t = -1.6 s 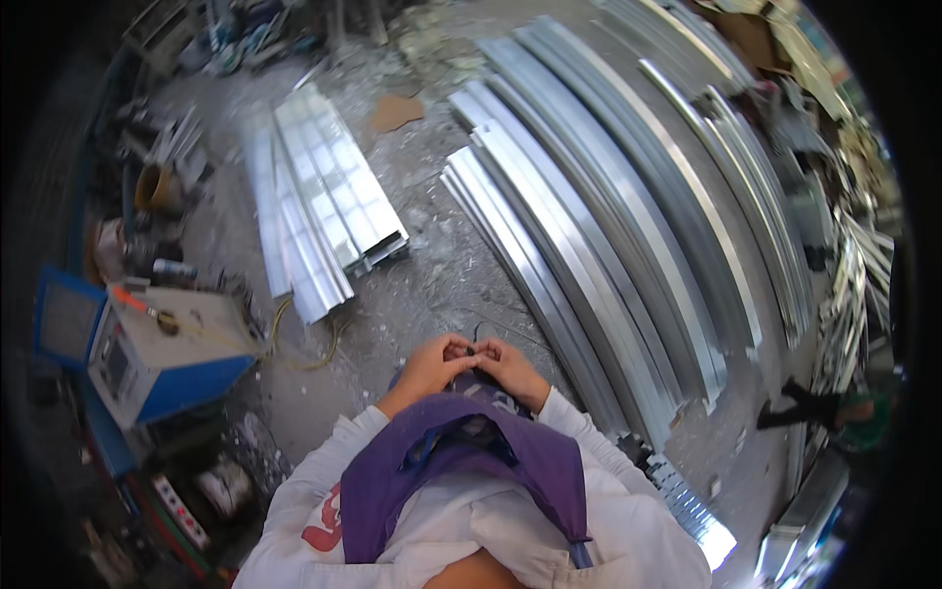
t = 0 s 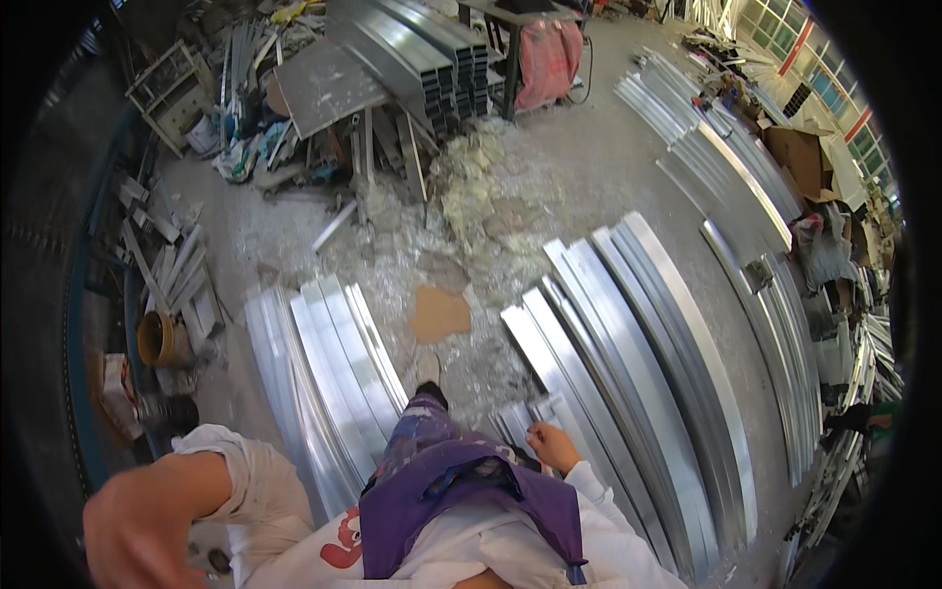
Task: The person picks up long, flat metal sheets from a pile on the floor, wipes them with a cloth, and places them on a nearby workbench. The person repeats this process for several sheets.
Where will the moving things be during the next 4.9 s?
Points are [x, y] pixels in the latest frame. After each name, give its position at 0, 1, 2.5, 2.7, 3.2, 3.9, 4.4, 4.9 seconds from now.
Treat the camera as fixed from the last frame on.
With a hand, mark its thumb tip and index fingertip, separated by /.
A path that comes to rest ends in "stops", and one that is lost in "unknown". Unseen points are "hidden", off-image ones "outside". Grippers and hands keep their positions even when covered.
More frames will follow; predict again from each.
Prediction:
pair of long rectangular aluminum tubes: hidden hidden [435, 71] [439, 69] [466, 63] [514, 54] [563, 35] [565, 29]
right hand: [526, 438]/[530, 433] [568, 205]/[570, 204] [635, 100]/[635, 104] [612, 96]/[610, 100] [528, 62]/[529, 70] [519, 47]/[510, 57] [575, 43]/[567, 54] [566, 28]/[558, 34]

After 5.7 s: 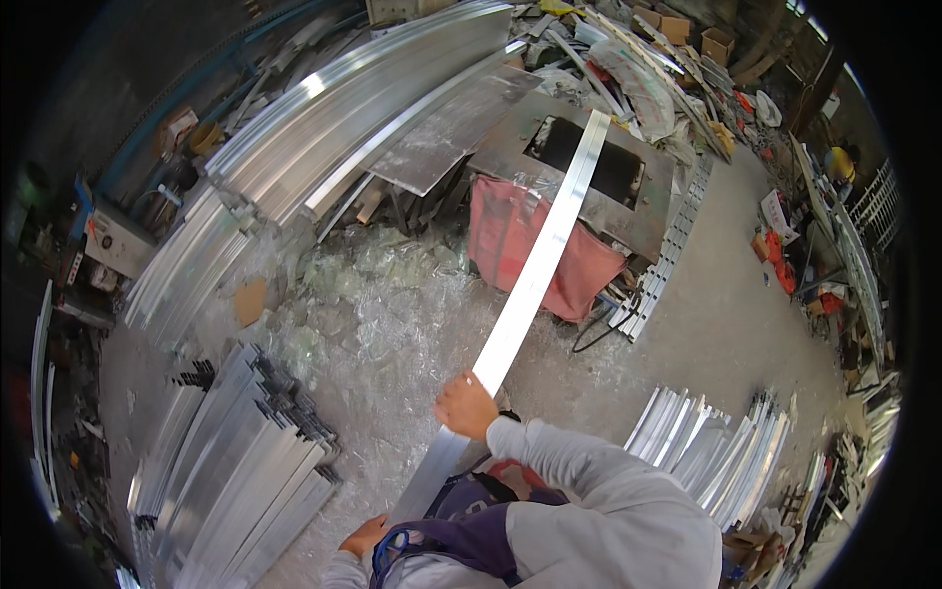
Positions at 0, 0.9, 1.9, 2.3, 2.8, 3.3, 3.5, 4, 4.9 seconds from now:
pair of long rectangular aluminum tubes: [486, 375] [553, 196] [465, 413] [497, 340] [563, 186] [523, 253] [494, 346] [488, 353] [553, 199]
left hand: [401, 527]/[394, 520] [515, 293]/[500, 290] [375, 557]/[369, 550] [411, 500]/[403, 490] [552, 227]/[536, 228] [449, 403]/[434, 388] [410, 498]/[399, 488] [377, 518]/[371, 523] [504, 321]/[492, 306]
right hand: [436, 408]/[446, 405] [538, 210]/[539, 195] [417, 483]/[408, 479] [461, 398]/[447, 393] [563, 285]/[563, 252] [503, 296]/[484, 287] [450, 415]/[439, 412] [450, 415]/[432, 407] [540, 215]/[523, 198]

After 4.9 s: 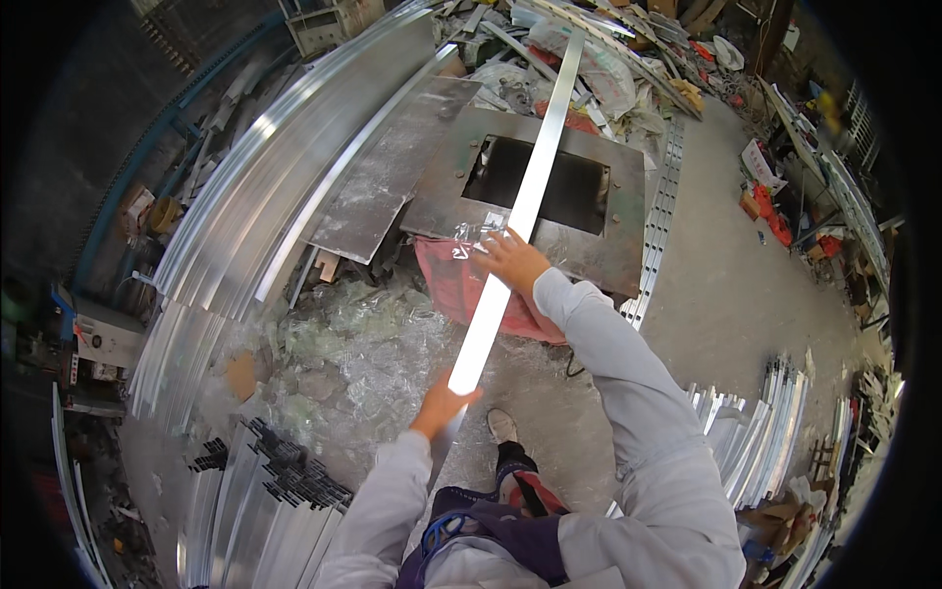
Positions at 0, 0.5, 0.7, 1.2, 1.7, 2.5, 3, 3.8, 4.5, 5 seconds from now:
pair of long rectangular aluminum tubes: [512, 247] [456, 455] [451, 473] [510, 234] [518, 213] [467, 440] [516, 267] [462, 436] [517, 252] [507, 207]
left hand: [479, 393]/[466, 375] outside/[392, 578] outside/[393, 586] [483, 369]/[465, 350] [489, 355]/[474, 337] [393, 588]/[388, 587] [491, 387]/[476, 381] [394, 580]/[391, 571] [483, 383]/[471, 380] [479, 329]/[466, 328]
right hand: [500, 269]/[476, 255] [419, 533]/[415, 531] [415, 552]/[410, 550] [511, 372]/[508, 345] [522, 325]/[510, 294] [429, 526]/[412, 519] [517, 245]/[509, 238] [423, 518]/[417, 513] [513, 380]/[510, 348] [523, 355]/[515, 323]

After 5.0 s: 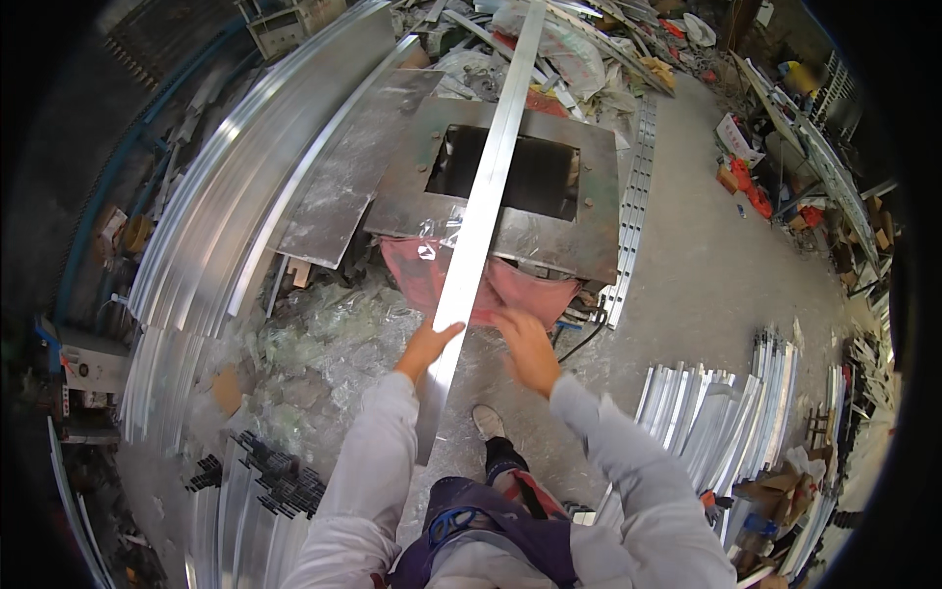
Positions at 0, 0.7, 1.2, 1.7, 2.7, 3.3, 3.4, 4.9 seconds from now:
pair of long rectangular aluminum tubes: [484, 199] [452, 484] [467, 295] [494, 210] [457, 361] [503, 196] [489, 202] [489, 273]
left hand: [460, 327]/[448, 325] outside [445, 440]/[430, 417] [483, 324]/[469, 306] [425, 522]/[406, 492] [500, 280]/[486, 268] [478, 322]/[463, 305] [471, 383]/[462, 357]
right hand: [507, 352]/[497, 320] [417, 557]/[412, 556] [474, 352]/[458, 331] [508, 282]/[497, 254] [441, 442]/[418, 424] [515, 438]/[521, 414] [497, 400]/[508, 380] [498, 263]/[493, 270]

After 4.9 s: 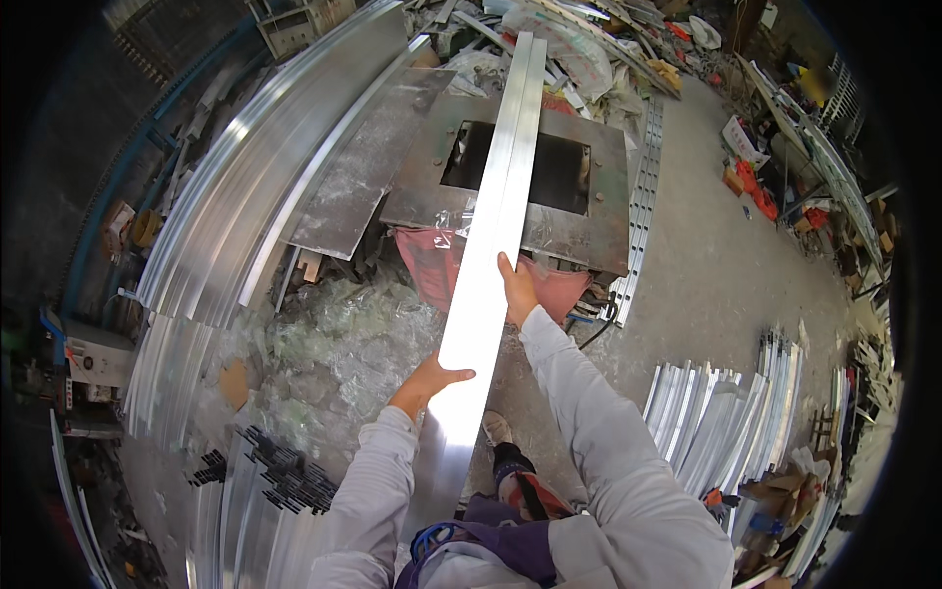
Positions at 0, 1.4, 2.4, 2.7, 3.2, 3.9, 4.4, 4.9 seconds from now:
pair of long rectangular aluminum tubes: [490, 265] [489, 264] [454, 461] [469, 394] [515, 185] [493, 292] [452, 470] [479, 316]
left hand: [476, 374]/[466, 349] [471, 368]/[457, 349] [423, 588]/[412, 571] [431, 566]/[419, 548] [505, 249]/[498, 244] [456, 441]/[445, 421] outside/[403, 576] [456, 417]/[446, 401]
right hand: [499, 254]/[494, 262] [468, 248]/[465, 226] [415, 524]/[416, 512] [426, 492]/[422, 478] [489, 346]/[491, 311] [463, 311]/[458, 284] [427, 521]/[415, 498] [475, 367]/[466, 359]

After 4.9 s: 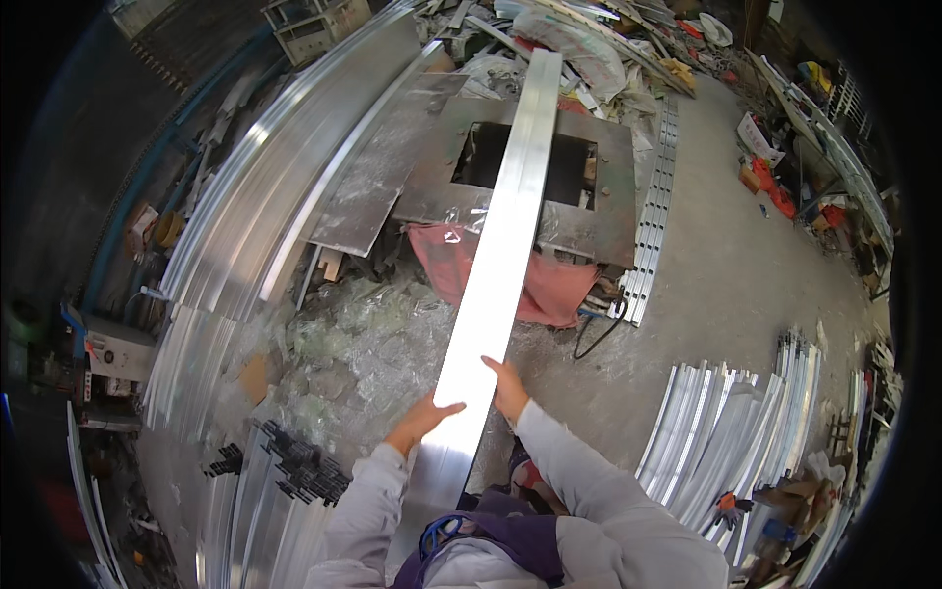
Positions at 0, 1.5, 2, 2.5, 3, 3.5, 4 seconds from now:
pair of long rectangular aluminum tubes: [489, 309] [418, 513] [285, 588] [469, 479] [519, 244] [486, 355] [467, 395]
left hand: [464, 406]/[456, 392] [417, 565]/[389, 542] outside/[246, 588] [375, 551]/[370, 536] [496, 373]/[484, 365] [433, 501]/[434, 498] [417, 552]/[420, 554]
right hand: [484, 358]/[476, 351] [457, 398]/[417, 371] [365, 575]/[316, 539] [458, 524]/[427, 492] [517, 261]/[496, 251] [459, 429]/[448, 425] [428, 499]/[420, 495]

